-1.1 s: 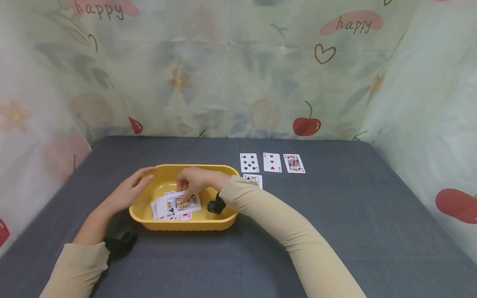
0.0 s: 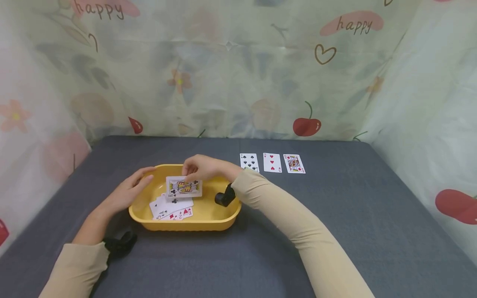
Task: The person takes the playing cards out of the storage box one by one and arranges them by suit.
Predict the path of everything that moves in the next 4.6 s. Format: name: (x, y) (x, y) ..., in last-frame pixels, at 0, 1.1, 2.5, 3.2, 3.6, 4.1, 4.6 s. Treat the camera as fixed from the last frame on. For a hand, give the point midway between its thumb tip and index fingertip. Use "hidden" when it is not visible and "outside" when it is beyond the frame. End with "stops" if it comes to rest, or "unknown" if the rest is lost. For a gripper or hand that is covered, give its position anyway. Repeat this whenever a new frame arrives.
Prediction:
king of clubs playing card: (184, 187) (242, 158) (315, 161) (315, 165) stops
right hand: (188, 178) (246, 152) (318, 157) (320, 157) (287, 148) (243, 149) (205, 163)

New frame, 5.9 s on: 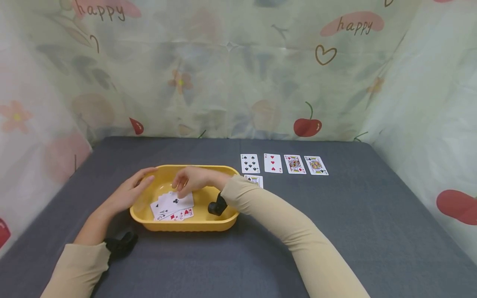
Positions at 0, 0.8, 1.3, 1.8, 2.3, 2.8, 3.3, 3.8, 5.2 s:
ace of clubs playing card: (176, 201) (176, 202) (176, 202) (176, 202) (178, 204) (180, 197) (199, 172) (234, 161) (328, 178)
right hand: (179, 191) (181, 199) (181, 199) (181, 199) (183, 200) (187, 189) (205, 167) (239, 154) (327, 172)

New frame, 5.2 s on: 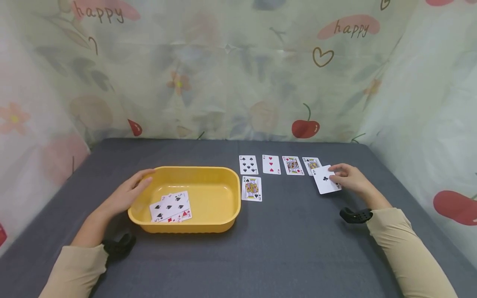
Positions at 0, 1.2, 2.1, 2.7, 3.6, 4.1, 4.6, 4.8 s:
right hand: (325, 173) (324, 185) (293, 168) (235, 168) (177, 183) (170, 194) (174, 202) (175, 202)

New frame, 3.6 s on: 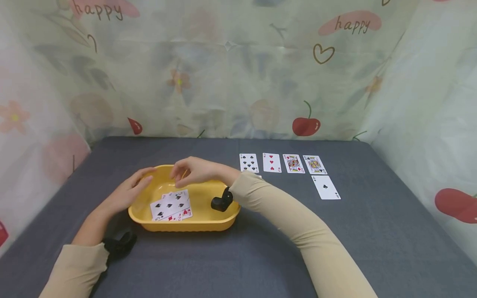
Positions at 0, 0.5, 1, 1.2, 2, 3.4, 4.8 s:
five of spades playing card: (170, 205) (170, 205) (169, 205) (170, 204) (175, 191) (258, 178) (253, 216)
right hand: (178, 181) (170, 192) (174, 200) (175, 200) (184, 182) (262, 164) (258, 199)

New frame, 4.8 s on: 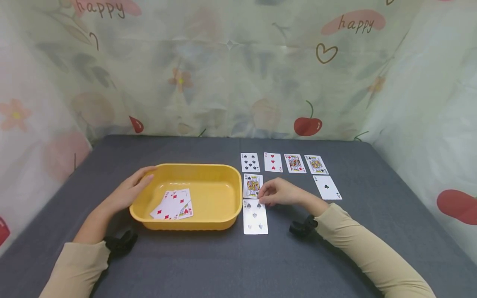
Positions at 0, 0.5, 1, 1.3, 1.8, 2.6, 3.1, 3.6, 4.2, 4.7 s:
four of diamonds playing card: (171, 205) (171, 205) (171, 205) (171, 205) (171, 205) (171, 207) (176, 207) (179, 192) (199, 180) (216, 175)
right hand: (259, 199) (254, 184) (213, 174) (192, 177) (177, 191) (175, 202) (181, 196) (187, 183) (206, 172) (224, 166)

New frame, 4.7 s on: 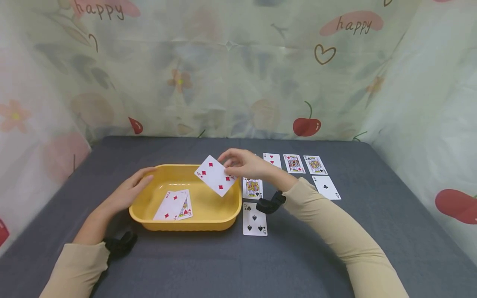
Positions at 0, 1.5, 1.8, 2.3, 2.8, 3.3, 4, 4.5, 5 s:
four of diamonds playing card: (215, 175) (291, 175) (298, 178) (302, 183) (302, 186) stops
right hand: (223, 167) (295, 169) (302, 172) (305, 177) (306, 180) (303, 177) (248, 168) (216, 167) (191, 173)

